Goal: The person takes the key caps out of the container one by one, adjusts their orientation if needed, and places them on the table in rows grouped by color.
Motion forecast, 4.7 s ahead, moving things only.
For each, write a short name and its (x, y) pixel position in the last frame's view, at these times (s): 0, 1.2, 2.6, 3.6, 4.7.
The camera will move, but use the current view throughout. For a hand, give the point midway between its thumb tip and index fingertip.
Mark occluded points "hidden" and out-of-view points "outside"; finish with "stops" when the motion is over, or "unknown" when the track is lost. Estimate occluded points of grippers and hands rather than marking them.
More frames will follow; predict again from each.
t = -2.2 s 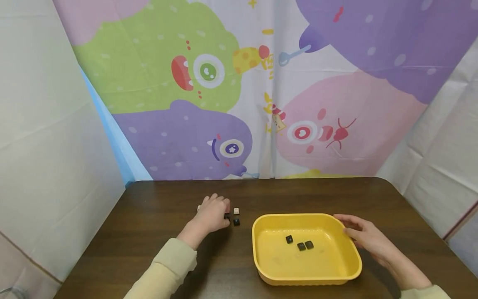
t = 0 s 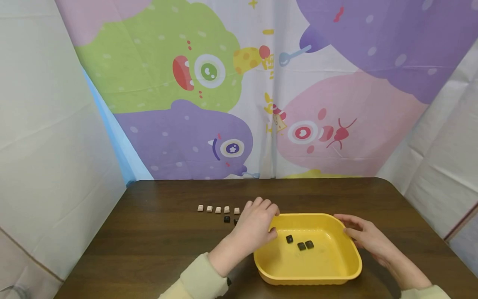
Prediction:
black key cap: (289, 239) (291, 240) (289, 238) (272, 221) (237, 211)
left hand: (272, 218) (287, 235) (283, 232) (267, 218) (234, 209)

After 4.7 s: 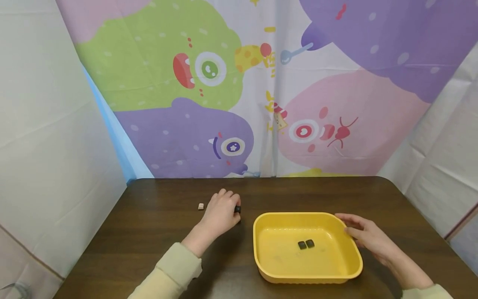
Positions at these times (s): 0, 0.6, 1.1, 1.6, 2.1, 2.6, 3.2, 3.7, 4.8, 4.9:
black key cap: (238, 209) (223, 210) (219, 214) (218, 216) (218, 216) hidden hidden hidden (218, 217) (218, 217)
left hand: (235, 208) (222, 208) (217, 212) (217, 214) (217, 213) (222, 210) (231, 208) (245, 207) (281, 225) (284, 227)

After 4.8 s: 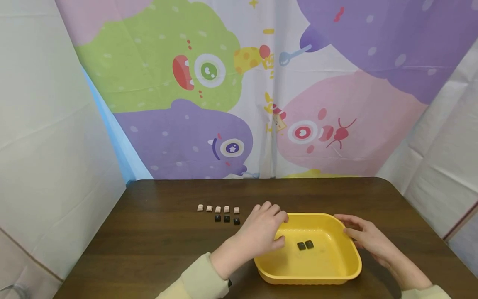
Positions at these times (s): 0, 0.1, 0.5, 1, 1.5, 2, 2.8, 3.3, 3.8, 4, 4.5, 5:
black key cap: (301, 246) (301, 246) (301, 246) (301, 246) (301, 246) (300, 246) (295, 242) (290, 238) (284, 230) (280, 226) (268, 216) (253, 210)
left hand: (281, 226) (283, 227) (294, 235) (299, 239) (296, 243) (295, 244) (290, 239) (285, 236) (280, 227) (276, 223) (264, 215) (249, 208)

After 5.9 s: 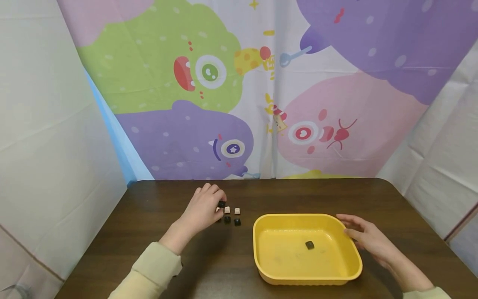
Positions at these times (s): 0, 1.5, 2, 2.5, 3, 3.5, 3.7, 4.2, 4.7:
black key cap: (222, 203) (210, 215) (209, 216) (209, 217) hidden hidden hidden hidden (208, 217)
left hand: (221, 203) (210, 213) (209, 214) (210, 214) (216, 211) (222, 210) (226, 208) (239, 205) (258, 206)

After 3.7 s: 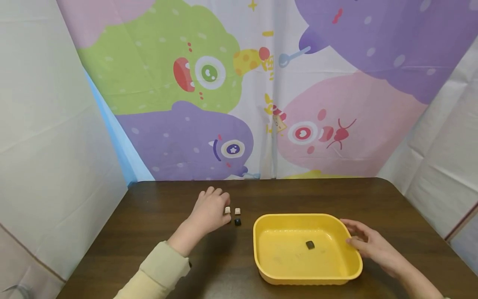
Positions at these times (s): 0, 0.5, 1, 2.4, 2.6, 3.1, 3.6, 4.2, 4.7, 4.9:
black key cap: (310, 245) (310, 245) (310, 245) (310, 245) (310, 245) (310, 245) (309, 246) (304, 247) (299, 245) (295, 242)
left hand: (226, 208) (239, 205) (258, 206) (302, 234) (303, 236) (305, 242) (304, 242) (298, 243) (293, 241) (289, 237)

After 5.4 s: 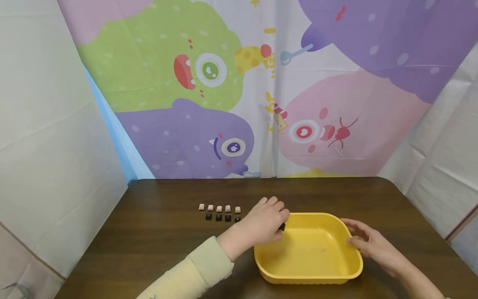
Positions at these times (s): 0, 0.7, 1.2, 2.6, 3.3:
black key cap: (282, 226) (261, 213) (245, 207) (204, 209) (199, 214)
left hand: (277, 223) (256, 211) (241, 205) (203, 207) (197, 212)

